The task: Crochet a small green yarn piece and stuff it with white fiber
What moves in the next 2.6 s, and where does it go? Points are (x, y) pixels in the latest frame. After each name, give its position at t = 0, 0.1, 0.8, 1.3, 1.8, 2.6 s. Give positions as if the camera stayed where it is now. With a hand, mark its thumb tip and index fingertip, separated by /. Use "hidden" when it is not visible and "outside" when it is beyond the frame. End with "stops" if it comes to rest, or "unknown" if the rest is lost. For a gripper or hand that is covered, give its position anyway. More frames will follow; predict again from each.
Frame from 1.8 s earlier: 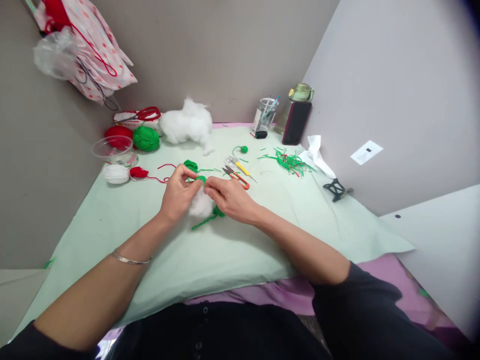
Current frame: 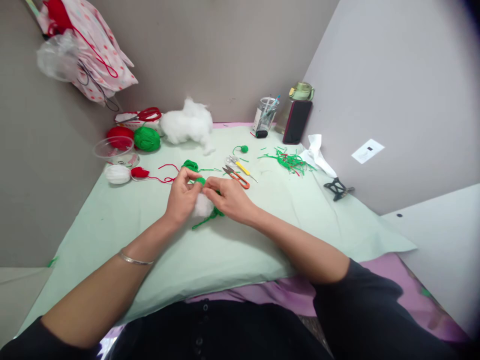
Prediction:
small green crocheted piece: (201, 182) (199, 182) (200, 180) (207, 172) (202, 180) (199, 176)
small tuft of white fiber stuffing: (203, 205) (205, 205) (201, 205) (208, 196) (205, 203) (199, 203)
left hand: (209, 182)/(197, 180) (210, 182)/(198, 179) (206, 183)/(197, 177) (206, 176)/(204, 170) (211, 184)/(207, 177) (206, 179)/(200, 174)
right hand: (203, 189)/(207, 198) (200, 184)/(211, 195) (201, 184)/(212, 194) (207, 172)/(215, 187) (203, 184)/(213, 194) (209, 173)/(212, 174)

